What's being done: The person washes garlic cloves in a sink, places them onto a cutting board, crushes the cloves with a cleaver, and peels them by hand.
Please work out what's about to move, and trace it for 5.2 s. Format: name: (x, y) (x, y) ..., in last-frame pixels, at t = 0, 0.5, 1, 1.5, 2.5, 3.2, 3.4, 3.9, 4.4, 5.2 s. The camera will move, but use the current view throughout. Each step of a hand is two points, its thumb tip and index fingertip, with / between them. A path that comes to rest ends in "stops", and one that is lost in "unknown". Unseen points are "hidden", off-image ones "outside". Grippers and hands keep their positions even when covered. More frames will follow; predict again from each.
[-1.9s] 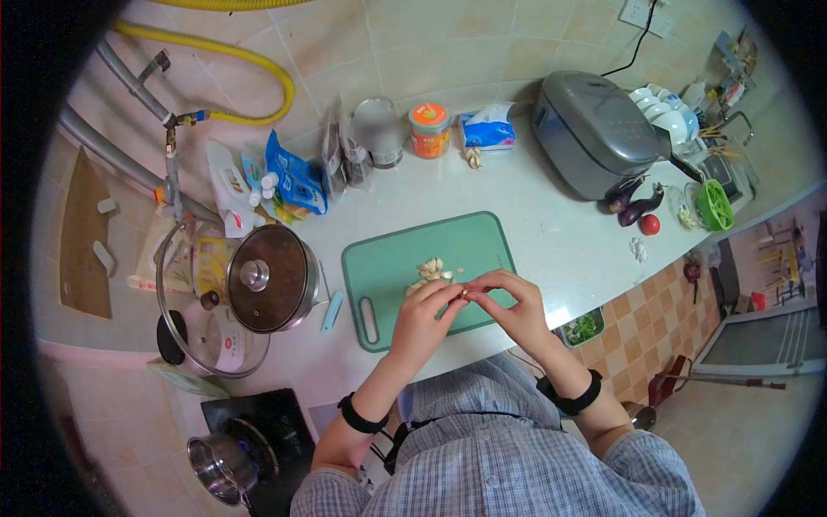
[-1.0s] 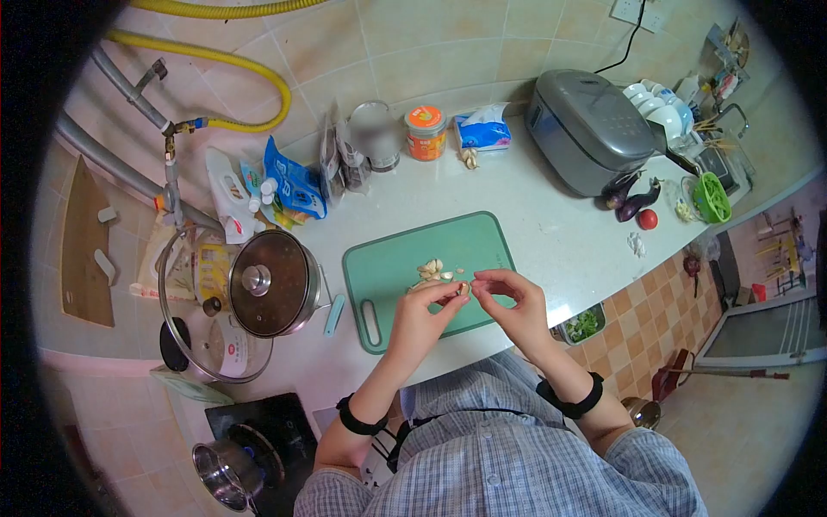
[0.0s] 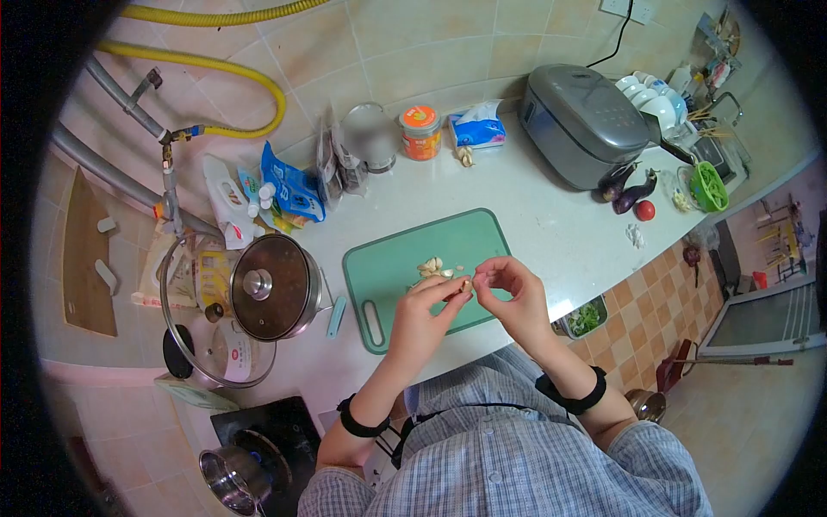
single garlic clove: (468, 284) (462, 286) (468, 296) (474, 305) (480, 303) (428, 310) stops
left hand: (465, 296)/(463, 281) (453, 296)/(462, 285) (461, 307)/(471, 301) (470, 314)/(481, 311) (469, 297)/(478, 312) (409, 291)/(400, 275) (413, 295)/(402, 274) (385, 305)/(368, 283) (368, 332)/(355, 322) (383, 343)/(369, 331)
right hand: (477, 284)/(480, 272) (474, 296)/(475, 275) (481, 305)/(480, 283) (490, 318)/(489, 304) (492, 310)/(489, 285) (444, 284)/(434, 262) (430, 280)/(423, 259) (481, 270)/(484, 248) (499, 290)/(496, 273) (513, 301)/(508, 284)

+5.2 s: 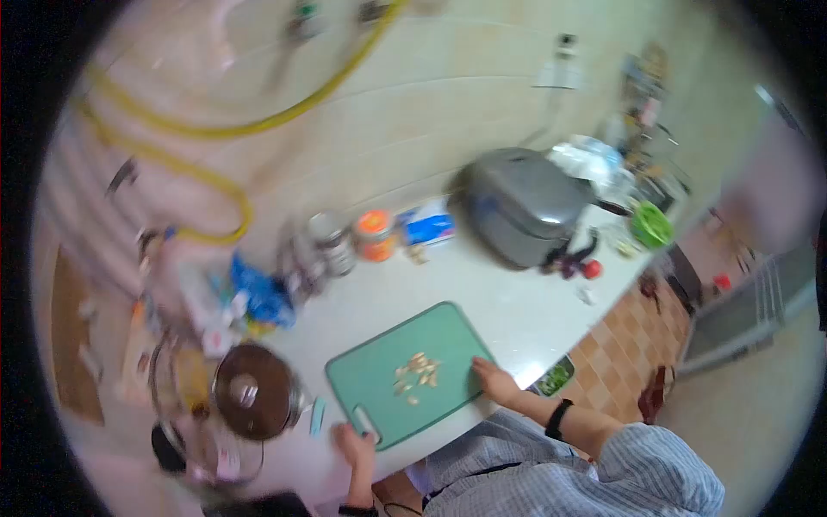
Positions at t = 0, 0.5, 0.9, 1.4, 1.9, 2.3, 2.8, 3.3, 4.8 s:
steel cleaver with dark handle: (594, 198) (594, 198) (594, 198) (595, 185) (638, 204) (578, 280) (468, 369) (432, 386) (481, 372)
left hand: (368, 436)/(353, 427) (360, 433)/(353, 433) (395, 454)/(373, 453) (439, 480)/(426, 483) (418, 431)/(401, 431) (364, 425)/(350, 427) (358, 433)/(345, 436) (359, 433)/(346, 429) (435, 371)/(424, 348)
right hand: (484, 380)/(476, 366) (555, 318)/(547, 316) (624, 195)/(607, 211) (607, 190)/(609, 196) (658, 237)/(662, 243) (616, 321)/(615, 320) (513, 402)/(514, 400) (477, 420)/(481, 419) (510, 412)/(515, 414)

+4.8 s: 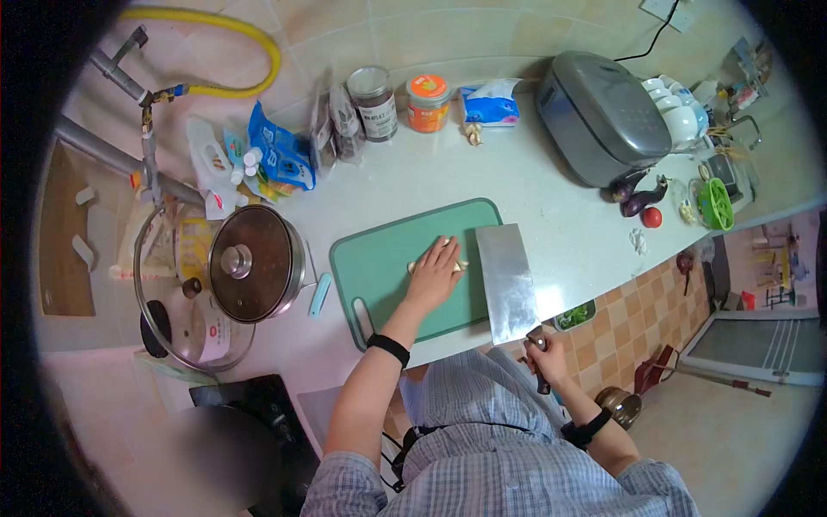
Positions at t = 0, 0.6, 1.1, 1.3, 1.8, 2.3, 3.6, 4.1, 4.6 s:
steel cleaver with dark handle: (509, 287) (461, 288) (454, 281) (454, 285) (460, 291) (461, 293) (461, 281) (460, 302) (530, 284)
left hand: (460, 271)/(455, 241) (416, 271)/(412, 243) (474, 267)/(460, 242) (474, 269)/(463, 243) (484, 274)/(467, 250) (485, 275)/(470, 250) (497, 268)/(479, 237) (490, 281)/(465, 252) (410, 285)/(404, 267)
right hand: (527, 343)/(530, 347) (487, 344)/(490, 344) (473, 342)/(461, 362) (469, 344)/(459, 368) (480, 351)/(474, 376) (477, 351)/(470, 375) (482, 351)/(474, 375) (485, 351)/(479, 379) (553, 336)/(539, 364)

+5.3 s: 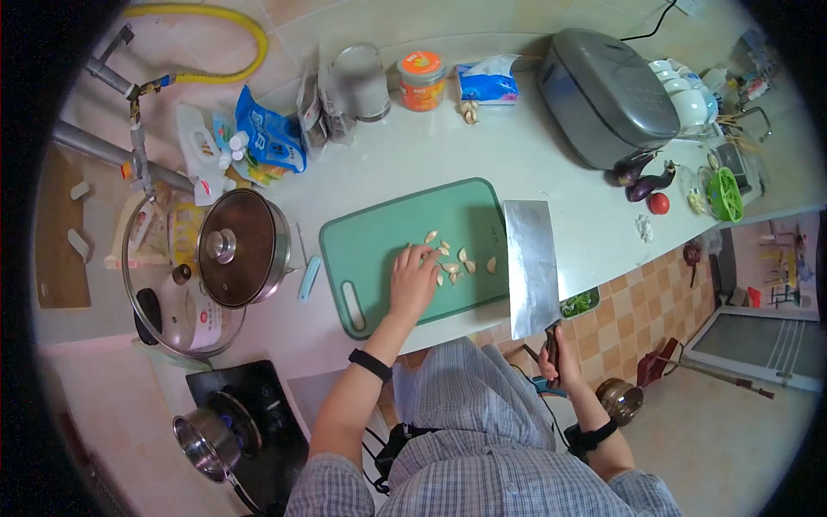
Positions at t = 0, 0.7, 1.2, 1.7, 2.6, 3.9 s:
steel cleaver with dark handle: (532, 273) (529, 284) (513, 289) (488, 291) (428, 291) (498, 251)
pile of garlic cloves: (450, 261) (453, 262) (448, 266) (434, 275) (456, 278) (456, 278)
left hand: (437, 269)/(437, 253) (439, 256)/(433, 233) (426, 272)/(423, 250) (419, 291)/(411, 273) (359, 289)/(354, 276) (409, 284)/(407, 267)
right hand: (560, 328)/(547, 357) (556, 339)/(542, 368) (543, 338)/(533, 370) (523, 338)/(515, 370) (466, 335)/(468, 361) (538, 309)/(530, 347)

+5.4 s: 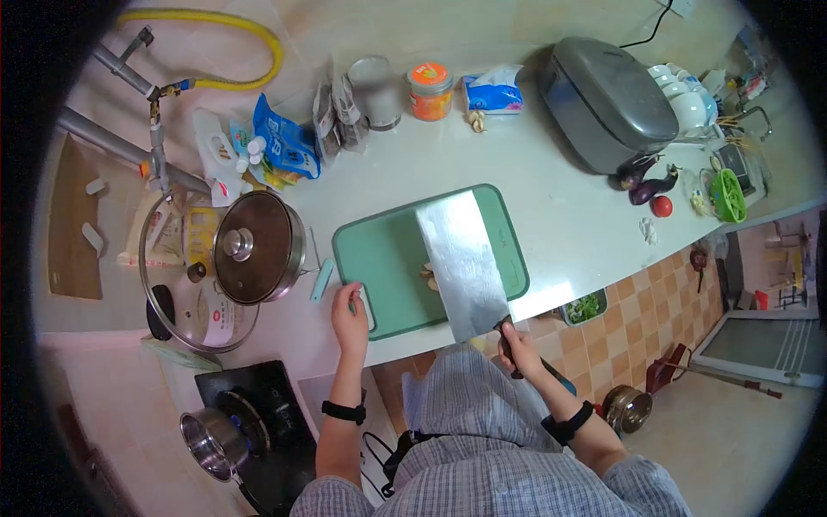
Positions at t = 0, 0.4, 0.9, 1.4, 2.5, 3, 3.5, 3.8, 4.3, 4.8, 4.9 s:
steel cleaver with dark handle: (464, 269) (468, 281) (431, 289) (498, 261) (545, 280) (528, 281) (483, 266) (477, 277) (519, 239) (445, 274) (442, 277)
pile of garlic cloves: (430, 275) (430, 275) (430, 275) (430, 275) (446, 268) (467, 262) (450, 257) stops
left hand: (355, 296)/(356, 287) (372, 299)/(373, 290) (357, 298)/(356, 285) (416, 294)/(410, 278) (491, 288)/(494, 259) (470, 261)/(478, 251) (382, 293)/(383, 277) (373, 303)/(373, 287) (399, 297)/(397, 281) (368, 293)/(366, 278) (359, 296)/(356, 282)
right hand: (506, 322)/(503, 355) (507, 322)/(509, 353) (475, 329)/(484, 357) (537, 316)/(532, 350) (570, 333)/(558, 363) (558, 332)/(547, 361) (519, 322)/(512, 354) (508, 320)/(506, 351) (548, 296)/(537, 335) (490, 326)/(489, 356) (484, 326)/(485, 356)

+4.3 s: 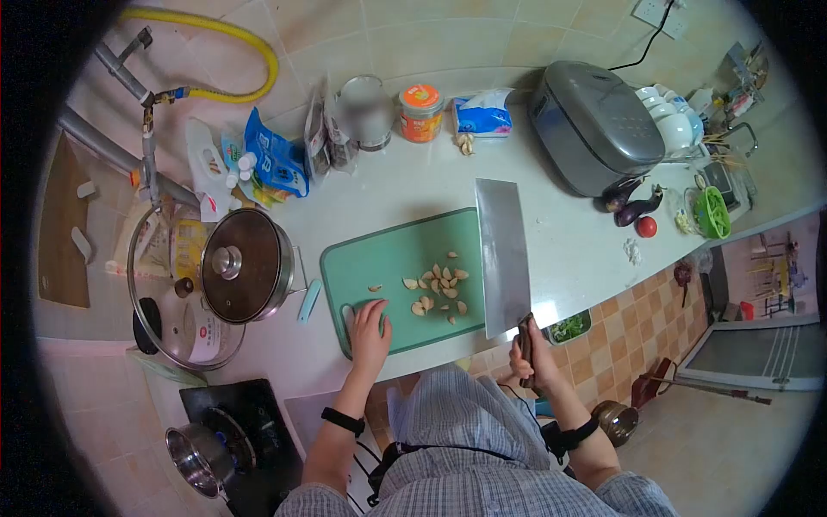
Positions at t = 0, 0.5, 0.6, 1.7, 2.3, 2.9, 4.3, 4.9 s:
steel cleaver with dark handle: (505, 264) (432, 297) (429, 300) (411, 315) (404, 313) (494, 299) (454, 306) (523, 278)
pile of garlic cloves: (437, 287) (437, 287) (437, 287) (437, 287) (437, 287) (435, 294) (419, 298) (443, 282)
left hand: (386, 319)/(384, 303) (355, 314)/(353, 300) (346, 317)/(344, 303) (339, 325)/(340, 315) (338, 329)/(336, 315) (414, 312)/(415, 302) (398, 330)/(395, 322) (448, 293)/(444, 289)
right hand: (534, 319)/(523, 357) (477, 348)/(475, 378) (470, 348)/(471, 377) (458, 358)/(465, 385) (453, 353)/(459, 383) (526, 347)/(519, 379) (494, 348)/(488, 379) (550, 332)/(537, 364)

